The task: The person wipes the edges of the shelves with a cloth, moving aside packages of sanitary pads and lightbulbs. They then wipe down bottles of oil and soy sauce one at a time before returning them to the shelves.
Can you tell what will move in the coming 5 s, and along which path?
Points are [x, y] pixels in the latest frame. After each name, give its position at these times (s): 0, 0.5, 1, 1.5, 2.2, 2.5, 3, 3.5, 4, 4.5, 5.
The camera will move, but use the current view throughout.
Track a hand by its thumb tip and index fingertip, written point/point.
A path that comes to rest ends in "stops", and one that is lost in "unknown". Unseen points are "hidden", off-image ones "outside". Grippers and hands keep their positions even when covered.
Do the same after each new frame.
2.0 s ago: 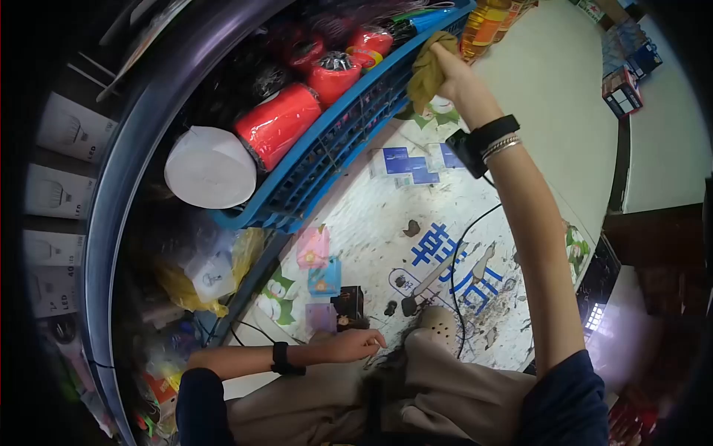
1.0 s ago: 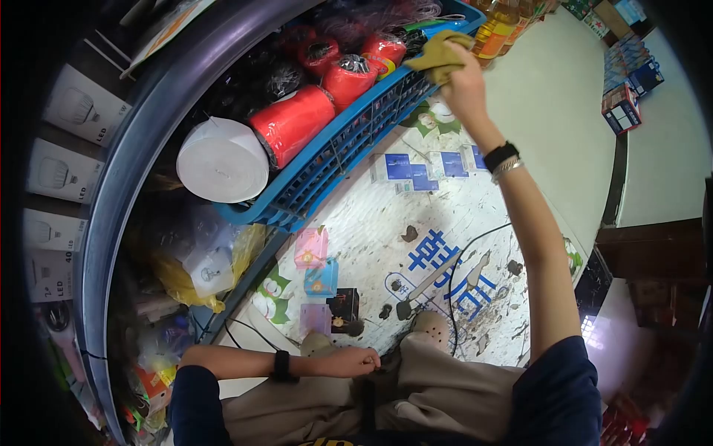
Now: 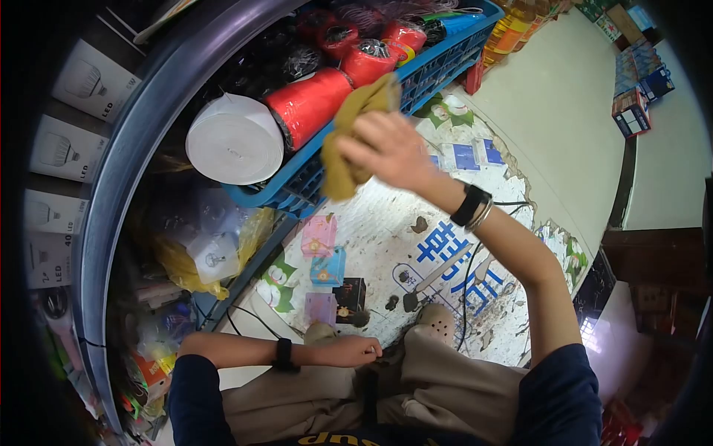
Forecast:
olive-yellow cloth: [354, 134] [433, 98] [391, 124] [423, 103] [389, 127] [365, 153] [393, 121] [340, 201] [334, 194] [353, 179] [343, 248]
left hand: [374, 357]/[378, 353] [371, 359]/[376, 354] [370, 354]/[375, 352] [370, 351]/[374, 348] [371, 354]/[375, 351] [371, 354]/[373, 352] [375, 350]/[375, 348] [373, 344]/[374, 342] [373, 336]/[375, 334] [370, 341]/[371, 340] [371, 331]/[376, 325]
right hand: [362, 154]/[341, 142] [440, 113]/[444, 85] [402, 134]/[396, 104] [434, 114]/[438, 76] [405, 137]/[402, 93] [382, 159]/[366, 114] [407, 130]/[387, 95] [365, 199]/[336, 168] [361, 189]/[327, 159] [376, 170]/[346, 144] [365, 225]/[338, 205]

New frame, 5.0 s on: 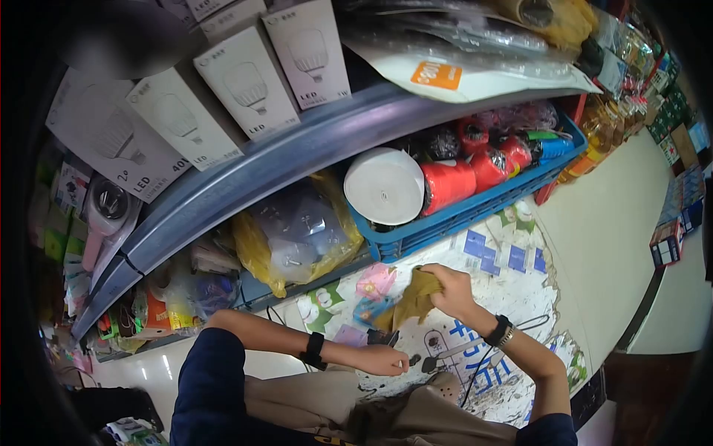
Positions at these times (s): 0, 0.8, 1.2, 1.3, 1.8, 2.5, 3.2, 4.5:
olive-yellow cloth: [412, 299] [407, 273] [514, 208] [522, 194] [572, 153] [582, 143] [535, 196] [546, 230]
left hand: [400, 373]/[404, 370] [374, 314]/[386, 305] [389, 265]/[408, 244] [397, 268]/[418, 248] [389, 267]/[406, 257] [391, 263]/[403, 257] [392, 264]/[402, 259] [390, 275]/[398, 269]
right hand: [436, 287]/[423, 264] [408, 296]/[425, 276] [505, 220]/[530, 202] [515, 204]/[540, 189] [578, 146]/[582, 139] [587, 142]/[588, 137] [548, 179]/[549, 178] [562, 221]/[556, 216]

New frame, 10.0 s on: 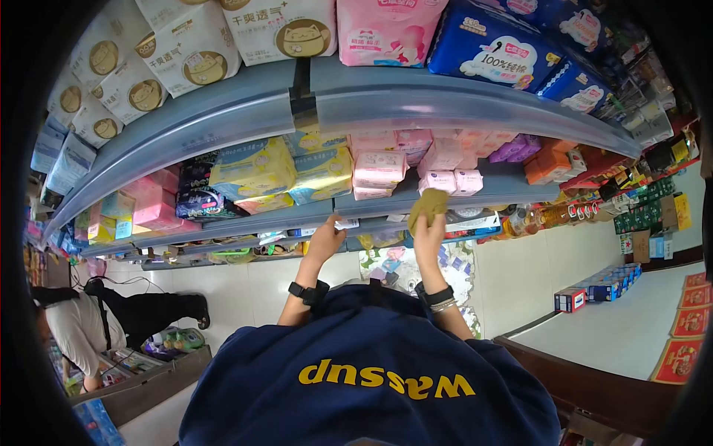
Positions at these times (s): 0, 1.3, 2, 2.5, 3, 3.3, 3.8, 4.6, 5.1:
olive-yellow cloth: [429, 207] [435, 200] [478, 126] [445, 120] [576, 137] [535, 127] [604, 151] [629, 155] [636, 161]
left hand: [346, 232]/[341, 221] [374, 216]/[375, 202] [385, 121]/[387, 86] [383, 122]/[385, 87] [378, 111]/[388, 85] [387, 107]/[404, 84] [395, 107]/[409, 83] [542, 199]/[555, 184] [532, 215]/[538, 205]
right hand: [422, 213]/[431, 203] [435, 212]/[446, 190] [451, 137]/[465, 115] [426, 140]/[427, 114] [557, 143]/[570, 127] [521, 142]/[536, 119] [596, 155]/[602, 144] [621, 158]/[628, 150] [631, 163]/[635, 157]

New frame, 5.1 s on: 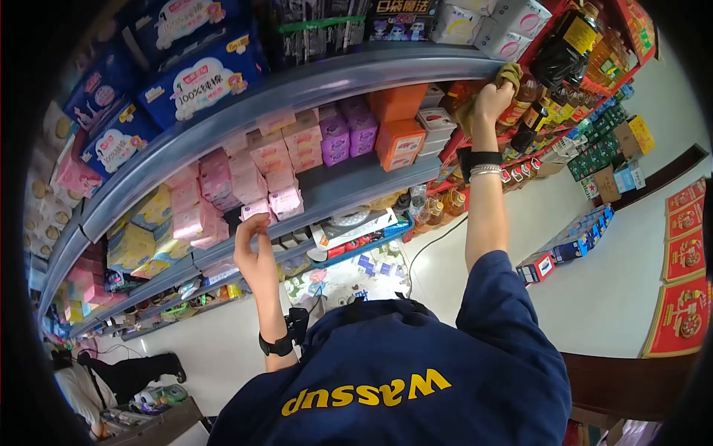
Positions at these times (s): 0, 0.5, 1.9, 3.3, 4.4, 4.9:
olive-yellow cloth: [505, 80] [495, 74] [357, 264] [321, 183] [356, 183] [385, 182]
left hand: [263, 234]/[265, 219] [285, 230]/[289, 222] [336, 263]/[336, 260] [317, 259]/[313, 248] [311, 240]/[305, 222] [310, 240]/[306, 226]
right hand: [495, 86]/[502, 75] [483, 85]/[486, 75] [379, 255]/[372, 250] [318, 201]/[320, 186] [368, 193]/[364, 186] [393, 181]/[385, 173]

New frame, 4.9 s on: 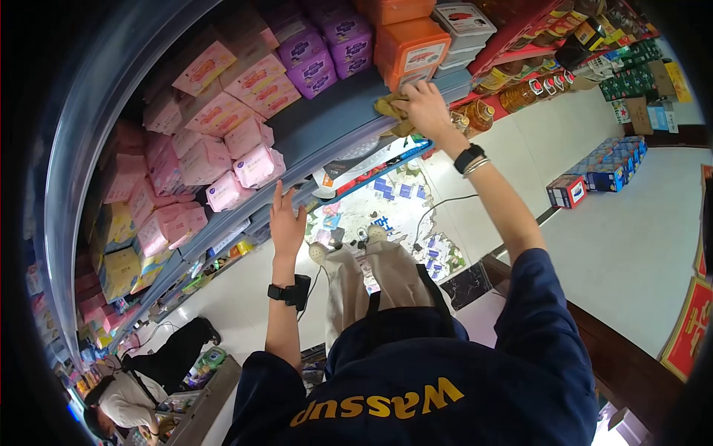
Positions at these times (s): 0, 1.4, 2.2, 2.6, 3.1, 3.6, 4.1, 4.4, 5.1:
olive-yellow cloth: [394, 111] [379, 142] [342, 145] [336, 150] [378, 133] [475, 100] [427, 130] [350, 158] [291, 190]
left hand: [301, 208]/[292, 190] [313, 190]/[313, 170] [322, 167]/[321, 158] [322, 168]/[320, 157] [322, 167]/[321, 160] [321, 167]/[319, 160] [326, 170]/[323, 156] [314, 188]/[311, 174] [307, 235]/[305, 226]
right hand: [407, 110]/[393, 98] [385, 147]/[387, 135] [346, 164]/[343, 141] [345, 163]/[336, 148] [390, 137]/[381, 127] [481, 99]/[477, 85] [434, 113]/[445, 105] [351, 159]/[356, 145] [293, 200]/[296, 188]

